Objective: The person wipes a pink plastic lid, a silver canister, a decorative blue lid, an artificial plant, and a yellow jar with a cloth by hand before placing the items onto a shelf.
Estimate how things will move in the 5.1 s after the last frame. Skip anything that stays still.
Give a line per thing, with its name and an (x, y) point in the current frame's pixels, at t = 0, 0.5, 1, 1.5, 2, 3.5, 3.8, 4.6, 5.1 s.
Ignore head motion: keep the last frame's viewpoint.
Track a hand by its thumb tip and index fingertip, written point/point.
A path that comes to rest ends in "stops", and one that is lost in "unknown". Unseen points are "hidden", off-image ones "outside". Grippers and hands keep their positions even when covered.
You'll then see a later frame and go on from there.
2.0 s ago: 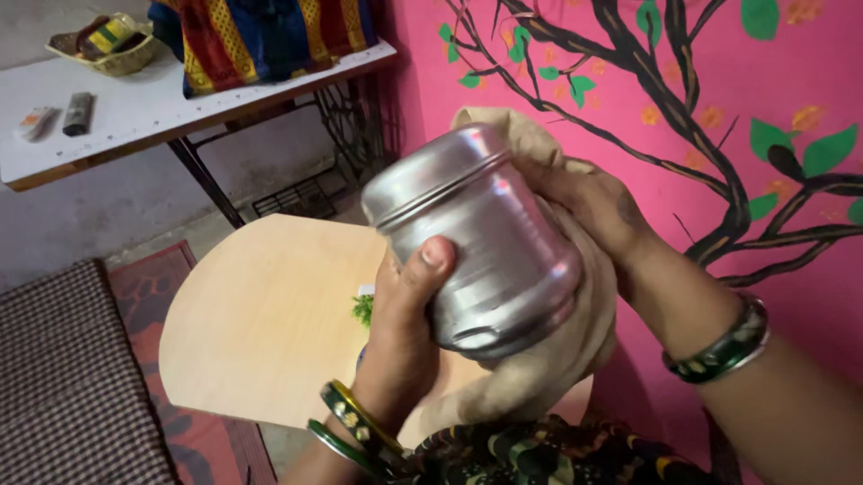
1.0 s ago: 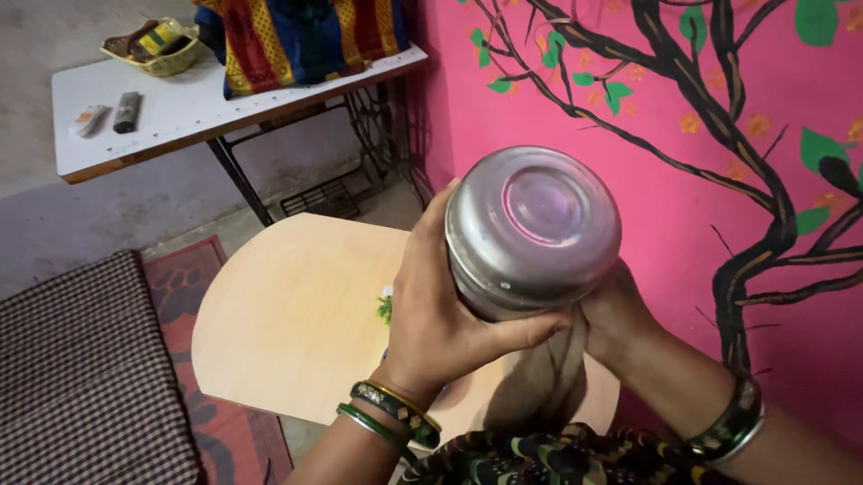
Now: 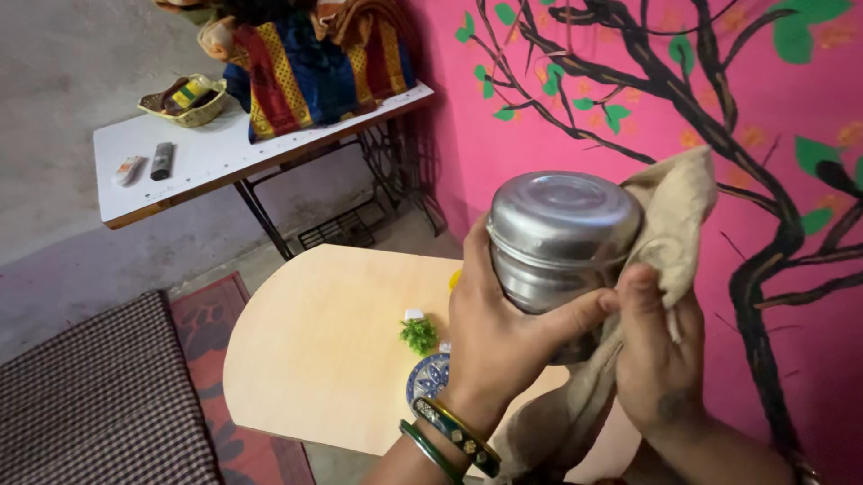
silver steel canister: (561, 249) (817, 306) outside outside hidden hidden hidden hidden hidden
beige wiping cloth: (634, 290) (788, 469) outside outside outside hidden outside (688, 362) (547, 358)
left hand: (612, 303)/(508, 208) outside/(797, 223) outside unknown
right hand: (655, 261)/(632, 261) outside/(802, 246) outside outside unknown

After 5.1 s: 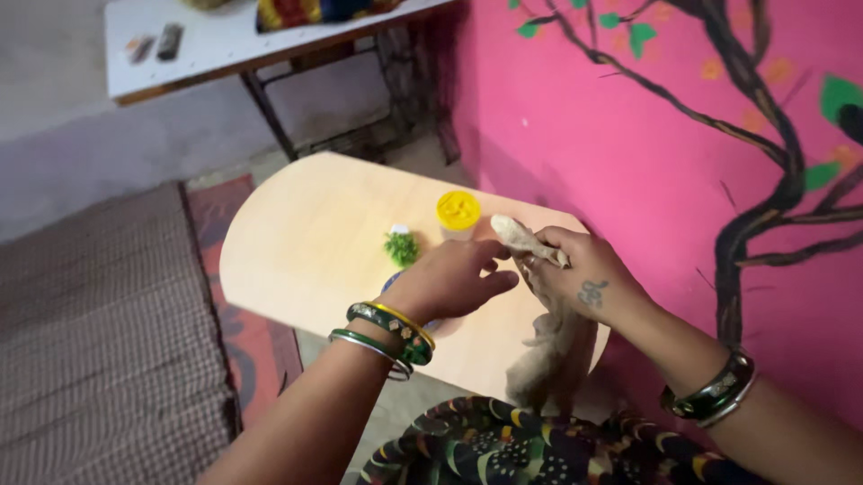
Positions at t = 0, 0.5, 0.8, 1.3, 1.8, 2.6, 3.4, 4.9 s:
beige wiping cloth: (550, 330) (480, 327) (459, 323) (430, 341) (422, 347) (445, 324) (460, 236) (502, 210)
round container with decorative blue lid: (395, 284) (395, 284) (395, 284) (390, 305) (392, 313) (423, 269) (464, 166) (428, 132)
left hand: (513, 278)/(503, 259) (437, 270)/(427, 249) (413, 257)/(407, 248) (381, 285)/(357, 279) (382, 306)/(360, 311) (402, 243)/(381, 245) (410, 158)/(389, 144) (431, 165)/(344, 148)
right hand: (526, 263)/(525, 259) (451, 275)/(460, 259) (430, 278)/(442, 269) (413, 303)/(423, 293) (410, 300)/(422, 298) (441, 275)/(446, 270) (480, 234)/(458, 205) (505, 142)/(509, 123)

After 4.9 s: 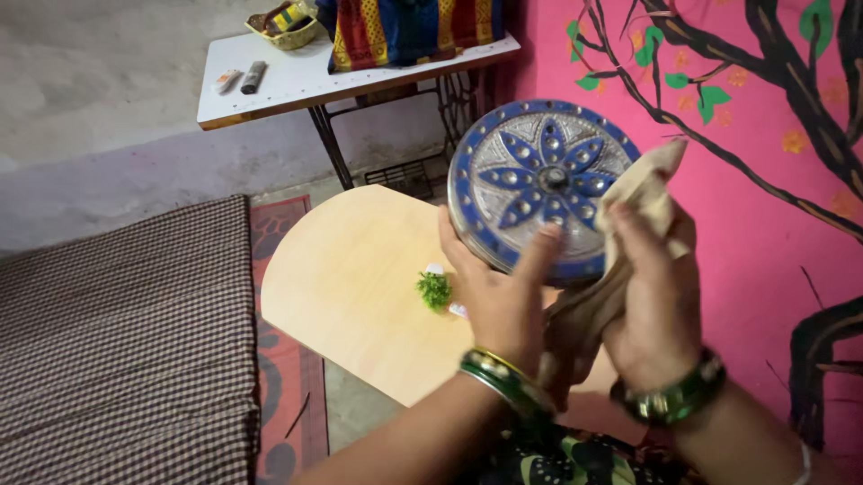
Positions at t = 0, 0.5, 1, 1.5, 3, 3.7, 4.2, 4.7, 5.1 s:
beige wiping cloth: (614, 276) (620, 322) (631, 338) (624, 300) (536, 386) (615, 337) (616, 323) (586, 361) (585, 363)
round container with decorative blue lid: (546, 189) (566, 204) (576, 226) (570, 199) (595, 256) (549, 269) (551, 281) (554, 262) (547, 264)
left hand: (550, 223)/(451, 193) (500, 181)/(459, 148) (513, 186)/(497, 140) (534, 205)/(479, 157) (510, 201)/(515, 185) (485, 221)/(484, 204) (490, 232)/(487, 217) (488, 213)/(483, 196) (485, 217)/(481, 199)
right hand: (628, 206)/(632, 187) (655, 188)/(649, 173) (660, 191)/(639, 180) (658, 218)/(660, 197) (645, 254)/(609, 238) (615, 243)/(607, 201) (599, 265)/(614, 245) (618, 260)/(603, 217) (606, 305)/(568, 285)

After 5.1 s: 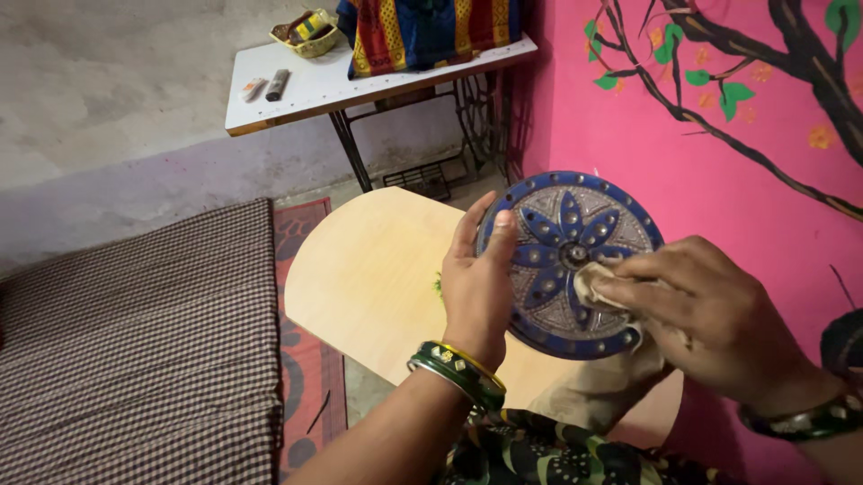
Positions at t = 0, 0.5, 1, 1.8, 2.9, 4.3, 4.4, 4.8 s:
beige wiping cloth: (614, 364) (608, 369) (602, 367) (600, 353) (618, 337) (639, 235) (673, 251) (584, 229)
round container with decorative blue lid: (572, 263) (569, 257) (576, 265) (582, 279) (593, 218) (594, 302) (585, 314) (588, 333)
left hand: (508, 216)/(502, 198) (496, 221)/(491, 202) (503, 230)/(494, 212) (510, 236)/(505, 216) (568, 226)/(489, 202) (541, 252)/(540, 203) (541, 260)/(548, 210) (567, 261)/(568, 227)
right hand: (634, 304)/(595, 284) (614, 314)/(570, 288) (619, 315)/(584, 292) (632, 315)/(603, 295) (667, 227)/(666, 201) (642, 242)/(624, 220) (658, 224)/(636, 206) (585, 253)/(561, 203)

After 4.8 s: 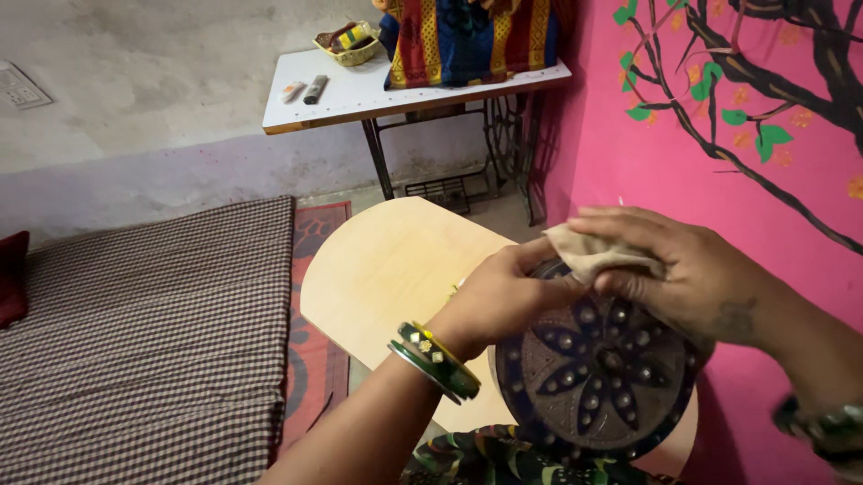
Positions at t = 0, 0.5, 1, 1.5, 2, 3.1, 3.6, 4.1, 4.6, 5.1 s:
beige wiping cloth: (604, 256) (609, 374) (644, 286) (649, 375) (638, 370) (625, 348) (656, 334) (650, 314) (590, 312) (618, 312)
round container with decorative blue lid: (600, 361) (572, 256) (591, 373) (586, 283) (592, 263) (589, 237) (573, 256) (570, 250) (548, 241) (565, 224)
left hand: (584, 286)/(588, 252) (507, 222)/(495, 197) (600, 289)/(592, 239) (525, 220)/(505, 213) (548, 250)/(551, 241) (552, 236)/(564, 233) (539, 250)/(548, 248) (528, 242)/(543, 243) (512, 234)/(528, 238) (519, 209)/(534, 217)
right hand: (603, 279)/(582, 227) (646, 276)/(628, 252) (642, 307)/(608, 261) (662, 256)/(639, 235) (678, 242)/(682, 250) (643, 264)/(641, 227) (681, 263)/(669, 230) (669, 252)/(669, 224) (613, 274)/(619, 236) (672, 252)/(680, 216)

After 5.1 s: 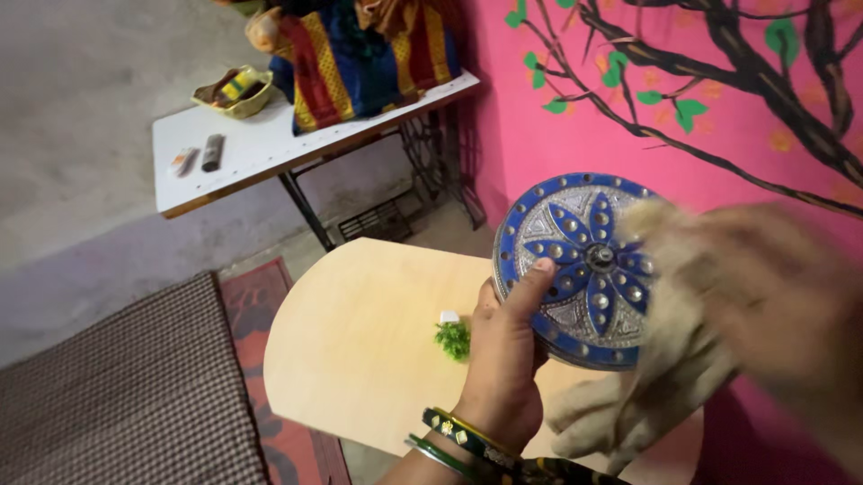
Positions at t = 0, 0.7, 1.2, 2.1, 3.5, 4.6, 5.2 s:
beige wiping cloth: (661, 337) outside outside hidden hidden outside outside
round container with decorative blue lid: (591, 267) outside hidden hidden hidden hidden hidden
left hand: (541, 264)/(549, 263) outside/(850, 209) unknown
right hand: (692, 265)/(691, 230) outside unknown

